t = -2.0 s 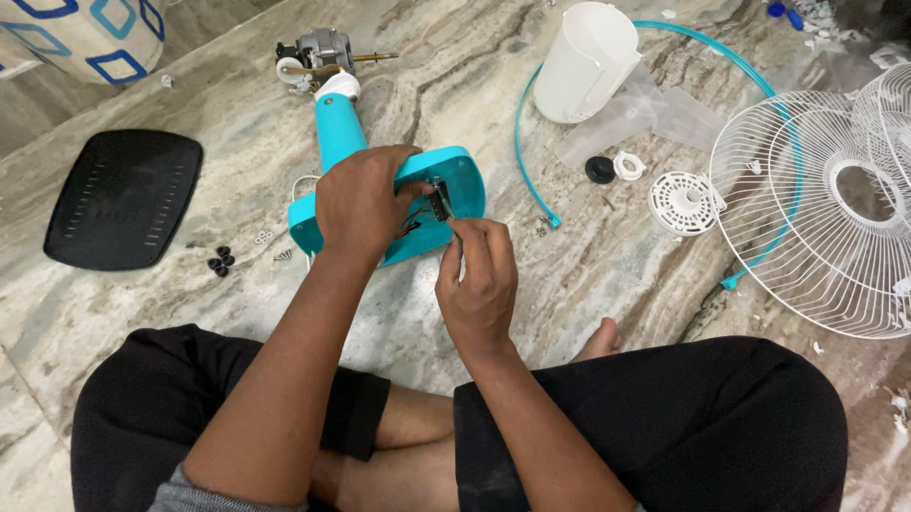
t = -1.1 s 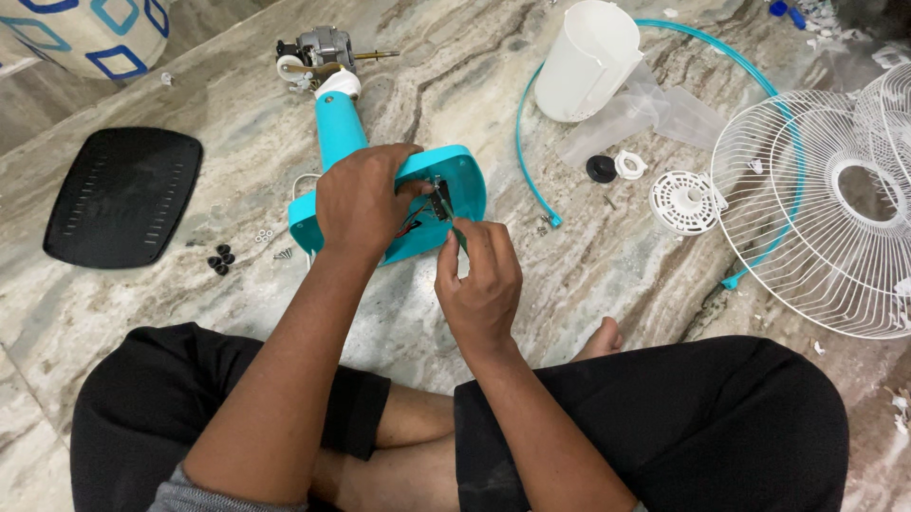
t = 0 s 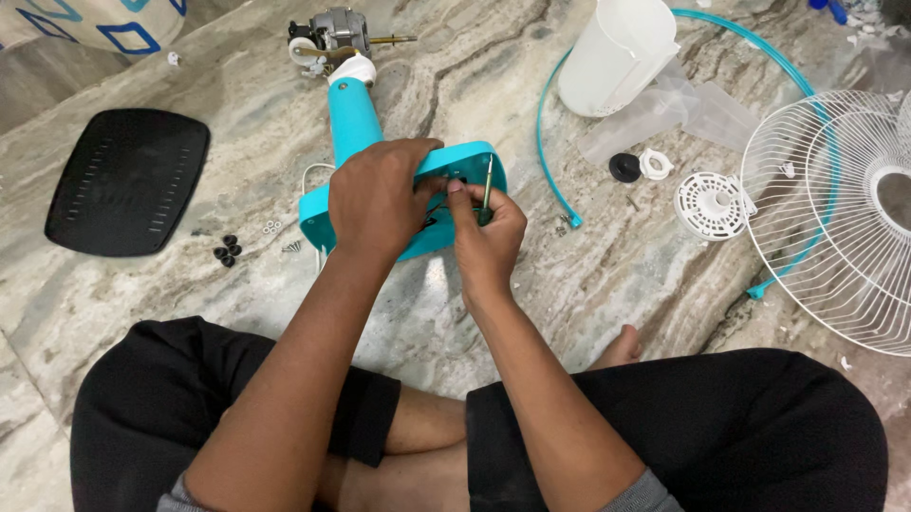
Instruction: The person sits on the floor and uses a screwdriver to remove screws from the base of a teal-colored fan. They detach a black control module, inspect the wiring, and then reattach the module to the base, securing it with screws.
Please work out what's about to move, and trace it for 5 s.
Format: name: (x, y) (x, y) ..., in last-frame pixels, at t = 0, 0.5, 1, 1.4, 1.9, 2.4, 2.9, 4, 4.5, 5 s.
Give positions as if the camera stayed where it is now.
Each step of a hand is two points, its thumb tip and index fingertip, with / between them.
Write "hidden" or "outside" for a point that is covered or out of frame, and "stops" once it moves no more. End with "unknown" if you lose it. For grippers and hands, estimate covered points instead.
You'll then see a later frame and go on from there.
green-handled screwdriver: (487, 199) (489, 201) (494, 215) (537, 256) (486, 265) (490, 258) (489, 255) (486, 253) (488, 246) (559, 239)
small metal screw: hidden hidden (459, 218) (463, 247) (466, 278) (463, 270) (464, 270) (455, 264) (461, 265) hidden
left hand: (441, 181)/(437, 147) (441, 184)/(433, 148) (449, 256)/(445, 224) (461, 288)/(455, 273) (462, 286)/(460, 279) (456, 274)/(452, 270) (456, 273)/(454, 269) (449, 266)/(446, 266) (452, 269)/(447, 262) (453, 267)/(448, 258)
right hand: (452, 184)/(451, 194) (458, 193)/(455, 193) (465, 221)/(460, 219) (526, 273)/(529, 267) (475, 284)/(478, 280) (473, 275)/(472, 271) (475, 268)/(469, 269) (465, 271)/(463, 270) (467, 264)/(465, 261) (551, 251)/(556, 253)

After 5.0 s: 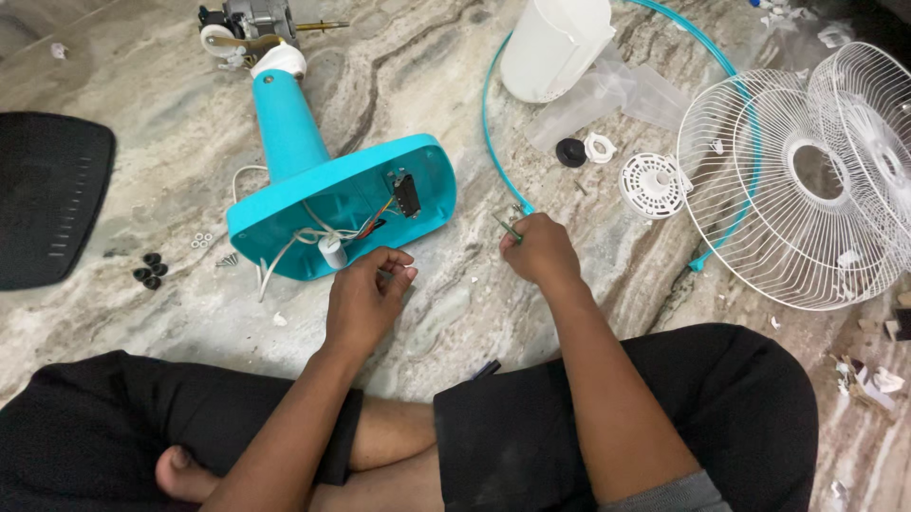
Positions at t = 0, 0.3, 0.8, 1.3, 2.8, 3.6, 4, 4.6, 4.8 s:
green-handled screwdriver: (514, 233) (509, 236) (512, 231) (502, 237) (451, 267) (450, 262) (441, 253) (436, 261) (437, 259)
left hand: (412, 273)/(406, 264) (417, 273)/(410, 264) (416, 272)/(408, 263) (417, 272)/(409, 265) (404, 231)/(413, 232) (406, 228)/(416, 231) (401, 223)/(423, 227) (396, 223)/(400, 221) (392, 224)/(398, 220)
right hand: (507, 245)/(512, 247) (504, 244)/(508, 245) (508, 249)/(508, 248) (491, 258)/(500, 252) (439, 267)/(437, 267) (437, 258)/(436, 269) (445, 256)/(442, 288) (432, 271)/(427, 271) (434, 270)/(429, 268)

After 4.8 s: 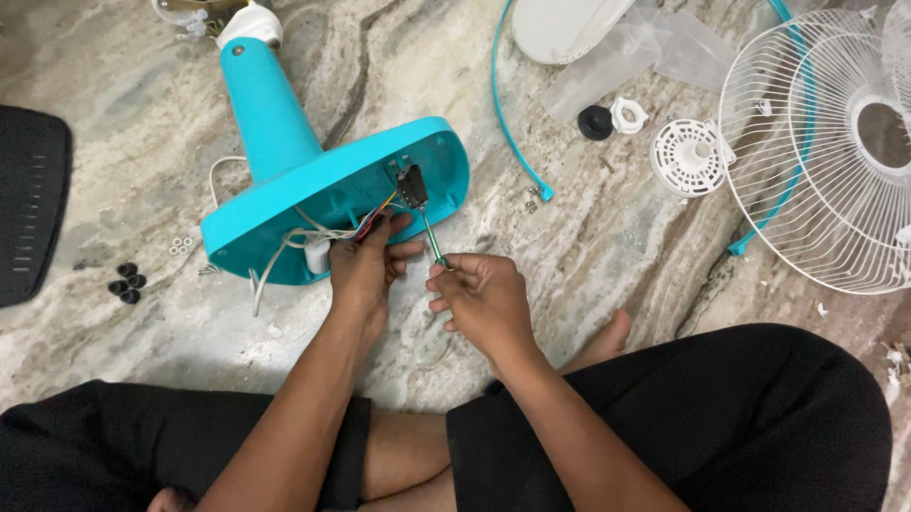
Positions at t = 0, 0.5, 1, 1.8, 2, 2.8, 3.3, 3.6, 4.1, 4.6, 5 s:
teal fan stand with motor: (319, 171) (319, 169) (318, 168) (316, 168) (319, 169) (317, 163) (313, 165) (298, 171) stops
left hand: (385, 218)/(393, 211) (397, 212)/(415, 208) (400, 212)/(410, 212) (411, 223)/(417, 207) (412, 231)/(409, 208) (428, 234)/(416, 202) (398, 211)/(404, 212) (376, 207)/(396, 209) (378, 204)/(399, 196) (390, 209)/(401, 199) (413, 230)/(399, 196)
right hand: (435, 271)/(430, 267) (437, 271)/(431, 271) (442, 267)/(440, 266) (445, 268)/(443, 264) (446, 267)/(444, 262) (442, 268)/(439, 260) (449, 258)/(455, 255) (441, 268)/(446, 261) (437, 271)/(440, 262) stops

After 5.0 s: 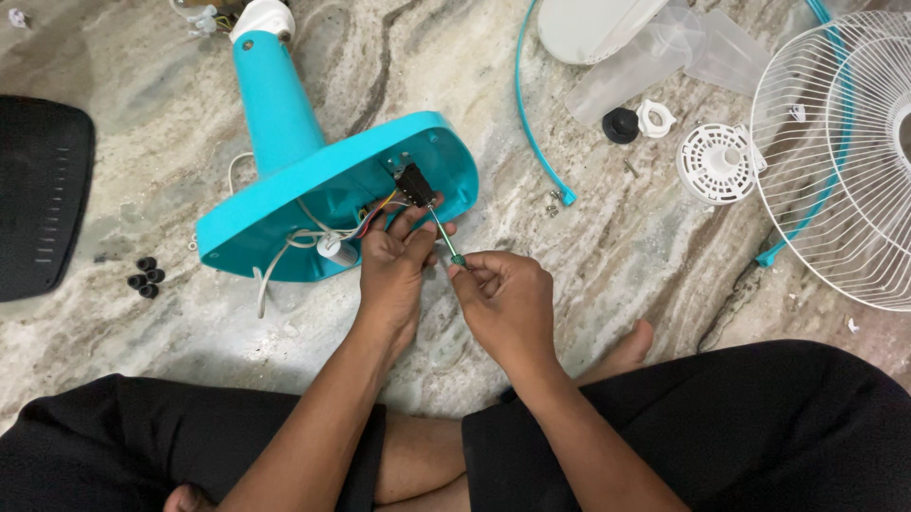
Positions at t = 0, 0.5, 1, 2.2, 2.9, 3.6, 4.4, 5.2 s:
teal fan stand with motor: (320, 166) (320, 164) (315, 165) (317, 157) (320, 159) (312, 159) (313, 157) (303, 158)
left hand: (434, 228)/(421, 193) (425, 235)/(415, 204) (440, 226)/(418, 204) (419, 240)/(410, 203) (410, 205)/(414, 198) stops
right hand: (454, 268)/(457, 267) (453, 268)/(455, 264) (441, 268)/(455, 262) (431, 273)/(444, 270) (468, 257)/(451, 266) (450, 274)/(437, 267) (446, 274)/(439, 265) (445, 273)/(456, 246)

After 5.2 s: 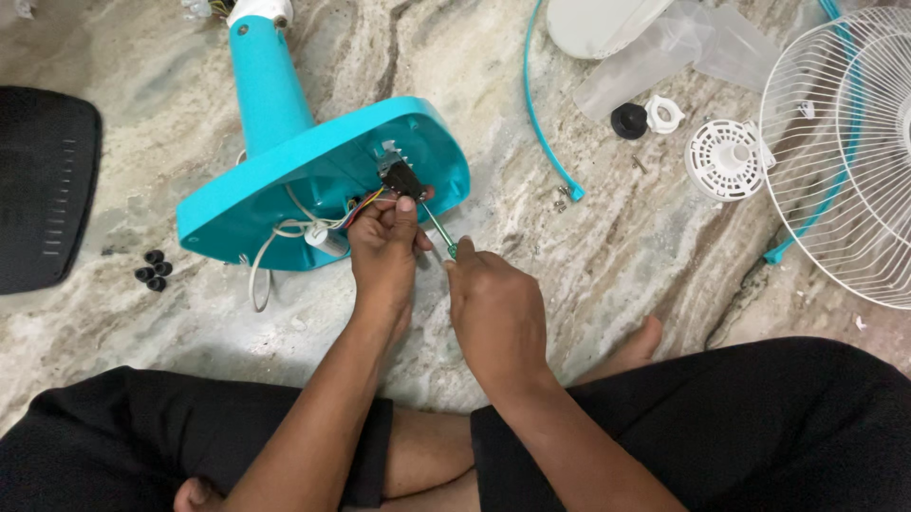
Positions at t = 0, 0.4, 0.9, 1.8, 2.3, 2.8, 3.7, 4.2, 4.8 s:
right hand: (450, 266)/(460, 240) (461, 263)/(457, 256) (456, 259)/(455, 256) (457, 258)/(447, 247) (445, 260)/(441, 238) (439, 258)/(439, 246) (440, 268)/(437, 273) (443, 250)/(455, 229) (454, 261)/(445, 221)

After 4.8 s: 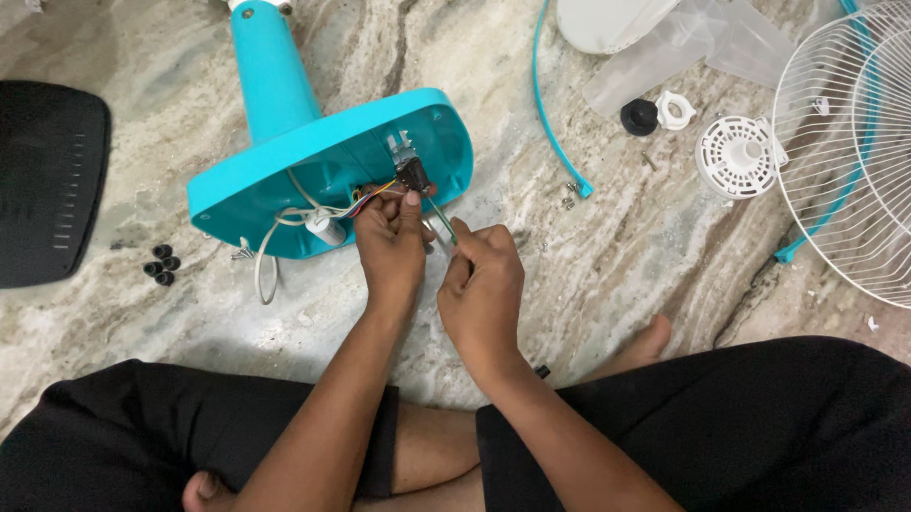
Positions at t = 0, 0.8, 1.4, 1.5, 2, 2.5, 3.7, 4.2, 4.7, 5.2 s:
green-handled screwdriver: (454, 235) (447, 240) (451, 237) (453, 237) (458, 232) (455, 233) (453, 239) (450, 240) (435, 247) (440, 242)
right hand: (460, 257)/(451, 217) (453, 259)/(441, 237) (452, 248)/(449, 228) (453, 250)/(452, 230) (463, 245)/(455, 221) (464, 243)/(451, 222) (458, 257)/(456, 238) (435, 240)/(457, 220) (441, 272)/(441, 280) (447, 266)/(441, 264)

